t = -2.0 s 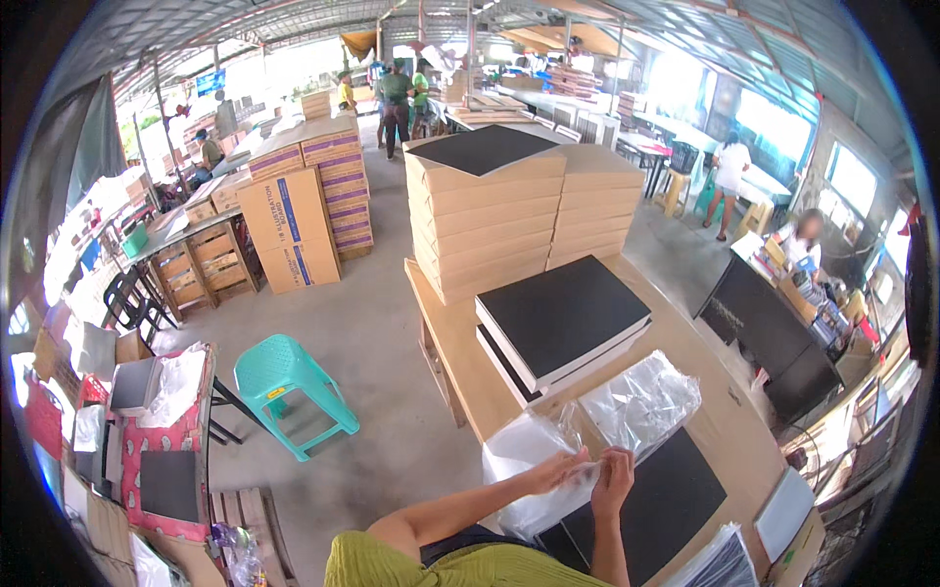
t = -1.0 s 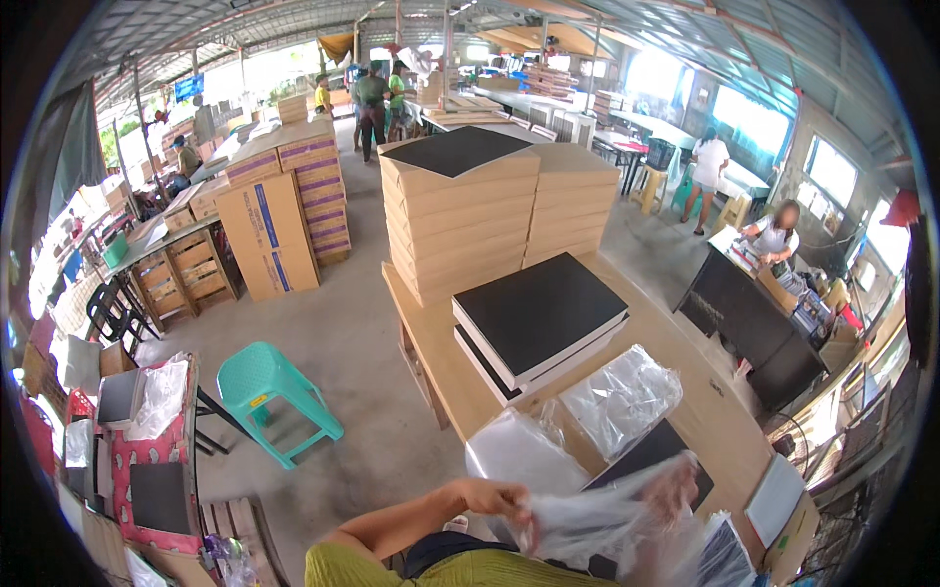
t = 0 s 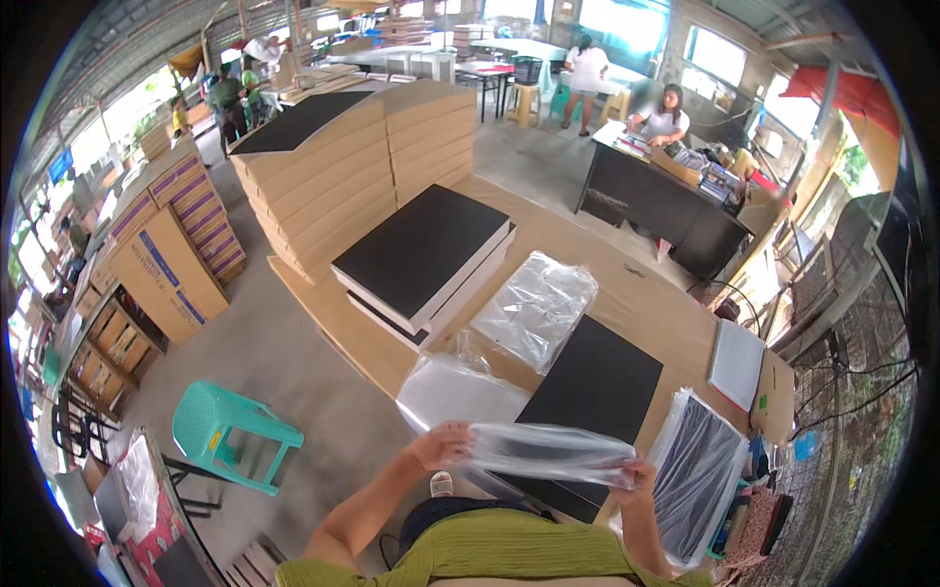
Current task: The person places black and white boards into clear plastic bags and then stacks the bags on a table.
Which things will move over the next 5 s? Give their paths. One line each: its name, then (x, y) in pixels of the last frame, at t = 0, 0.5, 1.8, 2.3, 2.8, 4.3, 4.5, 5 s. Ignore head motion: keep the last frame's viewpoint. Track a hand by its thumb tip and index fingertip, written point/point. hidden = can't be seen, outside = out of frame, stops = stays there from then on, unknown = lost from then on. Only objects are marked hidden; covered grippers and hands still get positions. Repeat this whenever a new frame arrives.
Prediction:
black and white board: (587, 404) (587, 404) (633, 365) (634, 362) (576, 418) (711, 474) (696, 469) (696, 469)
clear plastic bag: (543, 452) (562, 473) (656, 360) (653, 320) (587, 399) (712, 473) (696, 469) (696, 469)
left hand: (469, 424)/(478, 432) (514, 443)/(512, 416) (578, 332)/(567, 317) (571, 356)/(561, 344) (479, 445)/(483, 436) (619, 531)/(644, 525) (616, 534)/(641, 525) (426, 383)/(424, 381)
right hand: (630, 469)/(620, 461) (611, 502)/(622, 488) (743, 383)/(728, 394) (691, 395)/(700, 383) (616, 490)/(626, 456) (692, 574)/(697, 560) (686, 580)/(692, 567) (654, 463)/(655, 452)

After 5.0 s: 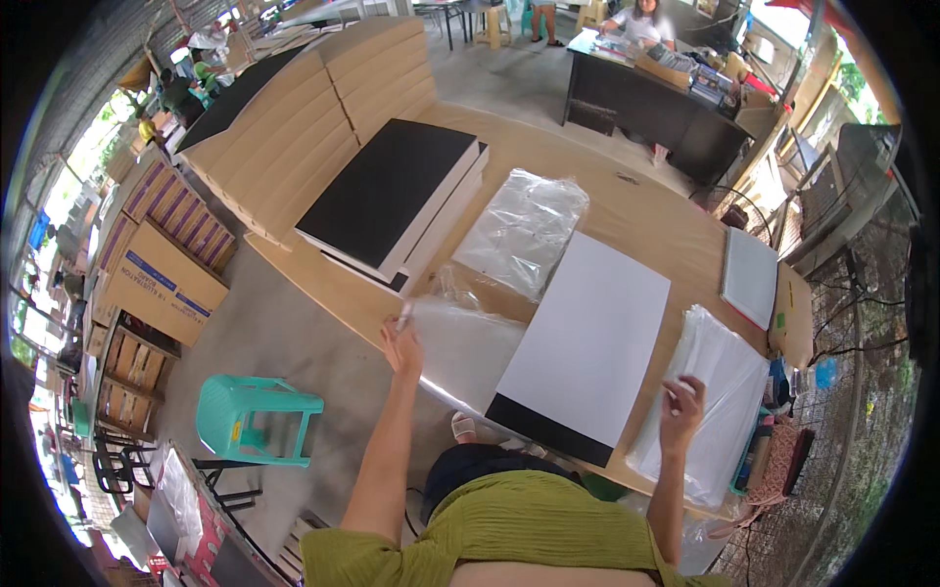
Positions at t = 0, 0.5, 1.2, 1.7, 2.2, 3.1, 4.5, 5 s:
black and white board: (587, 338) (587, 338) (587, 338) (587, 338) (587, 338) (587, 338) (641, 277) (575, 363)
clear plastic bag: (458, 349) (450, 344) (466, 363) (552, 377) (509, 357) (558, 419) (655, 241) (576, 353)
left hand: (416, 330)/(414, 328) (432, 338)/(417, 332) (473, 373)/(476, 392) (405, 348)/(427, 377) (404, 324)/(437, 335) (507, 391)/(506, 361) (568, 310)/(556, 256) (471, 403)/(481, 378)
right hand: (667, 397)/(667, 386) (462, 340)/(461, 326) (482, 343)/(484, 340) (642, 353)/(609, 335) (649, 372)/(624, 355) (623, 435)/(631, 423) (713, 337)/(744, 314) (639, 443)/(633, 423)

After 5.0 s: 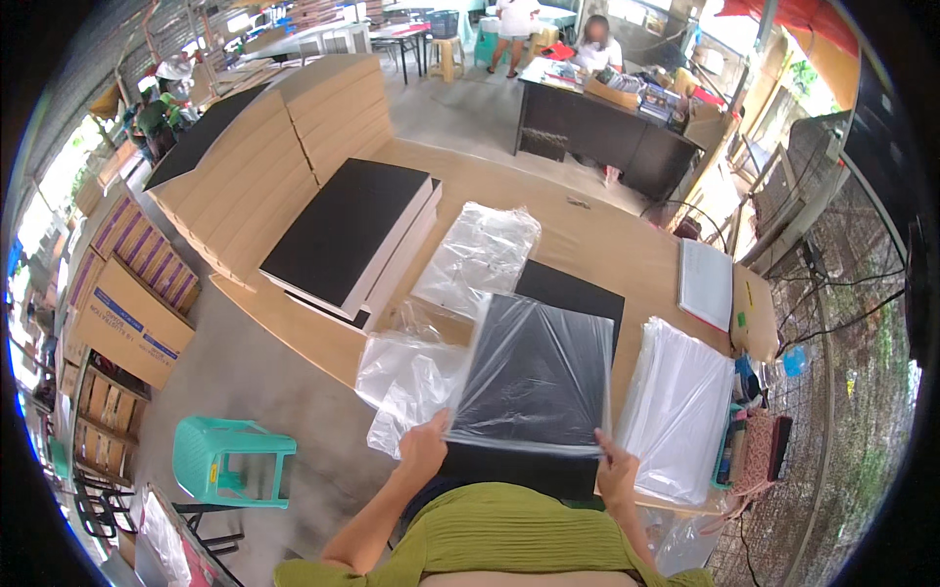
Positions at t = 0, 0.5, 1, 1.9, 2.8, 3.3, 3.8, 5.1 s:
black and white board: (533, 384) (529, 395) (676, 396) (681, 412) stops
clear plastic bag: (533, 374) (529, 396) (675, 395) (681, 412) stops
clear plastic bag: hidden hidden hidden (425, 386) (417, 385) (417, 381) (449, 436) (534, 411)
left hand: (437, 433)/(444, 408) (429, 476)/(441, 442) (589, 459)/(615, 441) (417, 375)/(413, 365) (403, 368)/(385, 330) (430, 357)/(424, 335) (425, 411)/(436, 422) (449, 386)/(465, 388)
right hand: (608, 452)/(599, 434) (591, 506)/(587, 489) (704, 494)/(706, 477) (675, 443)/(677, 433) (430, 350)/(425, 343) (443, 338)/(433, 328) (488, 440)/(477, 442) (619, 424)/(614, 420)

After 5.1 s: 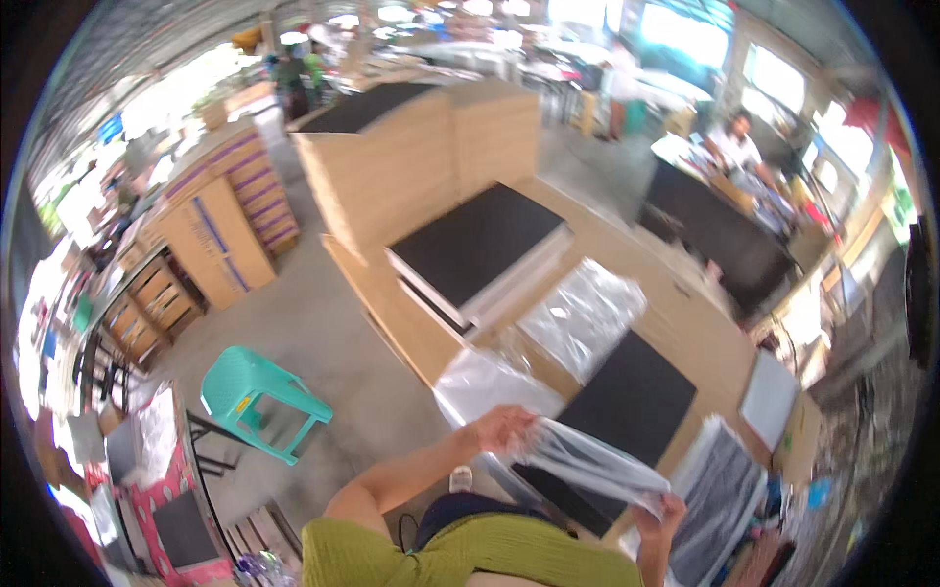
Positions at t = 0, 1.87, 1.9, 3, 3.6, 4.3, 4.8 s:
black and white board: (624, 408) (679, 377) (684, 379) (642, 407) (583, 434) (594, 437) (711, 503)
clear plastic bag: (590, 462) (698, 376) (700, 377) (655, 375) (587, 427) (594, 437) (710, 503)
left hand: (530, 413)/(542, 421) (617, 352)/(618, 340) (621, 351)/(623, 335) (590, 438)/(585, 356) (503, 452)/(516, 415) (505, 498)/(524, 484) (627, 542)/(642, 536)
right hand: (658, 495)/(656, 491) (727, 432)/(718, 444) (726, 434)/(719, 442) (679, 457)/(707, 438) (618, 515)/(626, 499) (622, 543)/(620, 534) outside/(709, 580)

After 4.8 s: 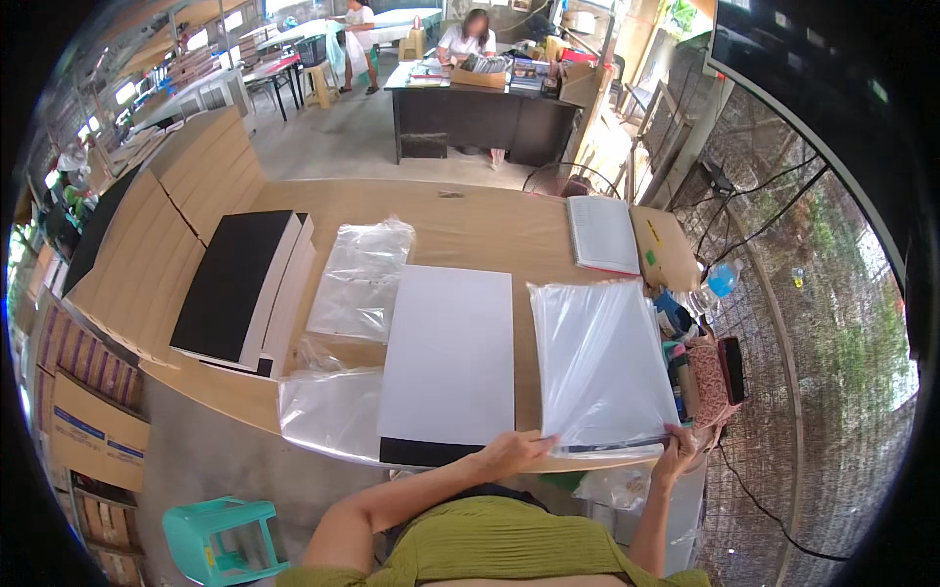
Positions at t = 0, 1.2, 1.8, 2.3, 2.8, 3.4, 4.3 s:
black and white board: (602, 367) (559, 378) stops
clear plastic bag: (602, 367) (559, 378) stops
clear plastic bag: hidden (341, 408) (327, 399) (336, 398) (326, 402) (330, 414) (373, 411)
left hand: (543, 455)/(554, 440) (331, 408)/(328, 401) (301, 406)/(274, 388) (317, 401)/(292, 374) (297, 407)/(281, 386) (308, 403)/(285, 383) (305, 403)/(331, 401)
right hand: (673, 435)/(666, 429) (608, 379)/(605, 368) (352, 396)/(340, 380) (343, 405)/(335, 378) (330, 413)/(314, 374) (324, 388)/(322, 384) (454, 423)/(428, 430)

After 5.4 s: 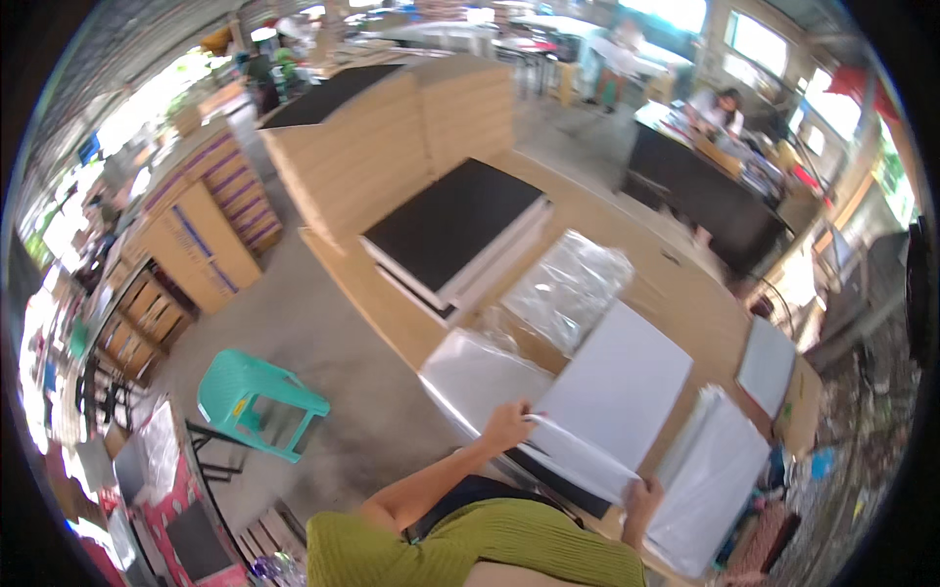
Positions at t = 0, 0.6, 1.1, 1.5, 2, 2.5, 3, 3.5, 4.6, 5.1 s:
black and white board: (617, 389) (608, 397) (615, 434) (649, 412) (665, 400) (666, 369) (617, 408) (601, 419) (713, 485) (716, 482)
clear plastic bag: (580, 458) (579, 462) (604, 471) (696, 364) (666, 372) (677, 350) (616, 396) (593, 422) (712, 486) (716, 482)
left hand: (540, 420)/(535, 405) (530, 427)/(541, 405) (566, 406)/(606, 370) (625, 339)/(624, 315) (602, 397)/(590, 330) (600, 367)/(594, 310) (529, 405)/(548, 379) (480, 460)/(507, 431) (614, 531)/(626, 525) (466, 366)/(467, 353)
right hand: (639, 483)/(639, 482) (630, 492)/(635, 482) (688, 498)/(696, 476) (768, 429)/(776, 417) (698, 440)/(732, 415) (694, 425)/(731, 405) (663, 474)/(674, 437) (626, 531)/(631, 506) (690, 582)/(701, 568) (714, 525)/(719, 518)

